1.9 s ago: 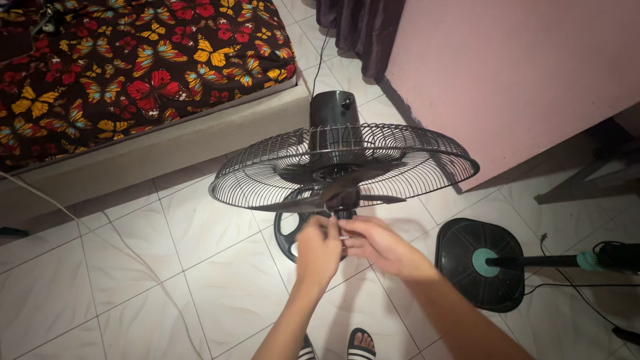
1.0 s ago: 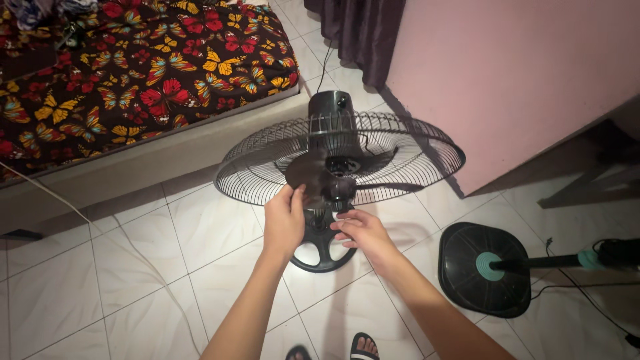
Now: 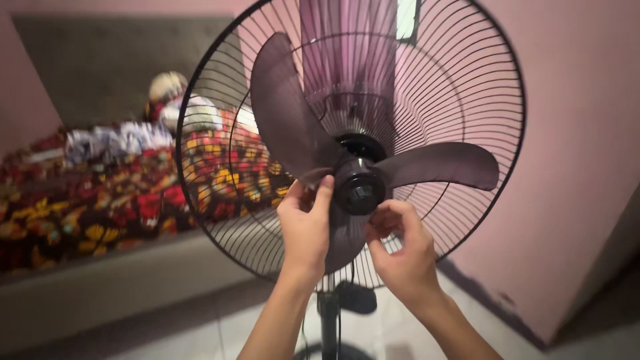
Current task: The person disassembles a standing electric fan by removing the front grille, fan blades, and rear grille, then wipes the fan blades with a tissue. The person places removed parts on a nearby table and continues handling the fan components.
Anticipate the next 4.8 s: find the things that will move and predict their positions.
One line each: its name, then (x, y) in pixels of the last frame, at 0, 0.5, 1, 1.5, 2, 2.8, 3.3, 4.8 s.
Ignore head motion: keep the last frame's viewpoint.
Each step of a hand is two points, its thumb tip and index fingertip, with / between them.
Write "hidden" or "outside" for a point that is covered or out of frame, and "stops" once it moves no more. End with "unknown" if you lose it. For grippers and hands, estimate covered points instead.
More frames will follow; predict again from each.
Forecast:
round black blade lock cap: (361, 195) (361, 195) (371, 182) (360, 223) hidden hidden hidden hidden
dark three-blade fan propeller: (357, 183) (353, 192) (352, 178) (349, 203) (343, 242) (336, 287) (362, 305) (412, 299)
left hand: (329, 178)/(330, 174) (323, 186)/(325, 177) (325, 164)/(328, 159) (320, 202)/(321, 191) (325, 262)/(319, 252) (329, 279)/(335, 274) (362, 304)/(364, 294) (406, 291)/(417, 285)
right hand: (367, 229)/(380, 208) (388, 233)/(401, 210) (354, 224)/(369, 194) (335, 233)/(379, 219) (332, 252)/(342, 261) (355, 312)/(332, 320) (377, 338)/(356, 322) (431, 339)/(414, 341)

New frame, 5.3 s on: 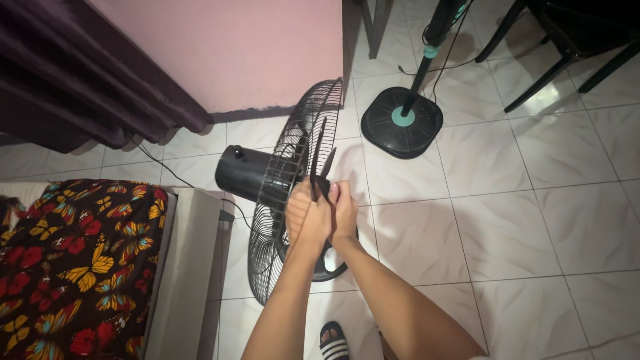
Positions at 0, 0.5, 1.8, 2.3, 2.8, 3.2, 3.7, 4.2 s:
dark three-blade fan propeller: (320, 188) (317, 185) (315, 190) (317, 191) (312, 191) (315, 198) (315, 194) (311, 197)
left hand: (320, 185)/(314, 186) (313, 187)/(313, 185) (311, 193)/(306, 181) (315, 196)/(310, 177) (310, 199)/(307, 181) (311, 204)/(306, 181) (313, 210)/(304, 181) (305, 213)/(298, 187)
right hand: (333, 187)/(336, 193) (334, 185)/(331, 194) (330, 181)/(321, 205) (337, 179)/(325, 197) (329, 183)/(317, 201) (337, 182)/(316, 192) (325, 186)/(326, 200) (320, 197)/(330, 203)

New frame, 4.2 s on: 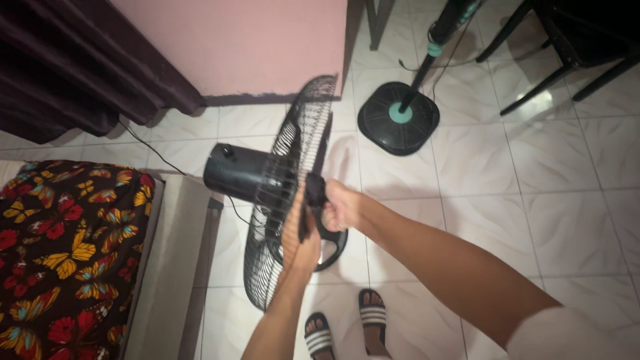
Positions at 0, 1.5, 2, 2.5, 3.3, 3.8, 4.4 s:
left hand: (309, 205)/(302, 178) (326, 186)/(317, 170) (323, 187)/(315, 171) (319, 191)/(311, 170) (314, 192)/(311, 180) (314, 190)/(309, 175) (315, 203)/(308, 177)
right hand: (322, 189)/(332, 195) (324, 198)/(337, 198) (328, 195)/(337, 196) (325, 200)/(336, 197) (327, 193)/(336, 186) (324, 201)/(334, 196) (335, 208)/(345, 195)

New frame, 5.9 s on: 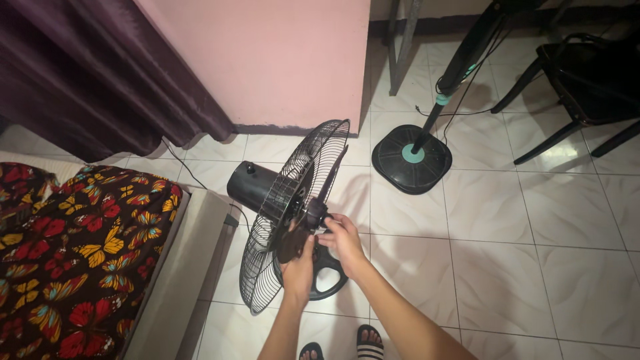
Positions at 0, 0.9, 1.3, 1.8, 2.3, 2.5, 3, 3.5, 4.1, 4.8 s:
round black blade lock cap: (326, 218) (316, 216) (315, 219) (312, 218) stops
dark three-blade fan propeller: (315, 212) (304, 212) stops
left hand: (310, 238)/(298, 221) (288, 251)/(297, 251) (287, 253)/(294, 251) (283, 253)/(290, 251) (286, 245)/(291, 249) (285, 246)/(290, 254) (286, 246)/(288, 253) (285, 245)/(288, 254) (284, 246)/(287, 255) (283, 250)/(287, 255)
right hand: (330, 219)/(330, 215) (319, 215)/(316, 222) (316, 216)/(315, 219) (311, 222)/(314, 217) (314, 220)/(314, 216) (314, 221)/(319, 210) (312, 218)/(315, 211) (311, 217)/(317, 209) (314, 216)/(313, 214) (315, 212)/(310, 218)

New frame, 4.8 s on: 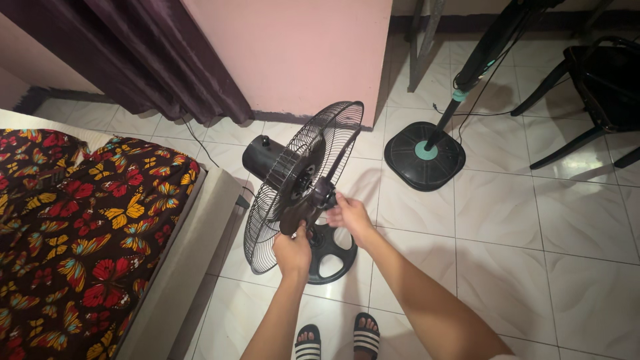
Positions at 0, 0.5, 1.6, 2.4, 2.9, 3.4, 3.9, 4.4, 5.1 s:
round black blade lock cap: (331, 200) (331, 202) (334, 197) (337, 198) (326, 206) (306, 200) (308, 195) stops
dark three-blade fan propeller: (323, 192) (323, 195) (324, 192) (326, 195) (314, 205) (299, 195) (303, 190) stops
left hand: (304, 225)/(306, 231) (303, 227)/(307, 233) (303, 223)/(305, 226) (304, 227)/(302, 226) (296, 236)/(296, 237) (274, 231)/(267, 229) (272, 229)/(268, 225) (276, 229)/(273, 222) (276, 229)/(275, 223)
right hand: (337, 196)/(332, 202) (335, 198)/(336, 198) (337, 199)/(339, 193) (335, 205)/(341, 195) (330, 216)/(336, 204) (311, 211)/(314, 203) (308, 208)/(317, 198) (315, 195)/(313, 205) (321, 193)/(317, 199)

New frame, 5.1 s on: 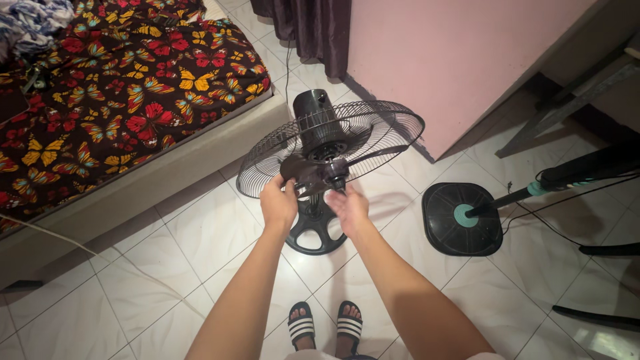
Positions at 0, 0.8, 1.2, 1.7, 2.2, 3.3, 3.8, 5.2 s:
round black blade lock cap: (338, 182) (338, 186) (337, 187) (337, 186) (338, 190) (347, 203) (351, 205) outside
dark three-blade fan propeller: (335, 170) (336, 173) (335, 174) (334, 173) (336, 177) (335, 175) (331, 176) (496, 154)
left hand: (292, 181)/(295, 177) (291, 183)/(292, 179) (290, 186)/(292, 184) (288, 187)/(290, 186) (290, 187)/(291, 185) (291, 184)/(291, 182) (296, 186)/(280, 181) (623, 295)/(616, 289)
right hand: (349, 184)/(342, 188) (345, 187)/(337, 190) (349, 186)/(336, 189) (345, 180)/(334, 186) (344, 192)/(334, 195) (362, 195)/(342, 191) (357, 201)/(343, 199) outside

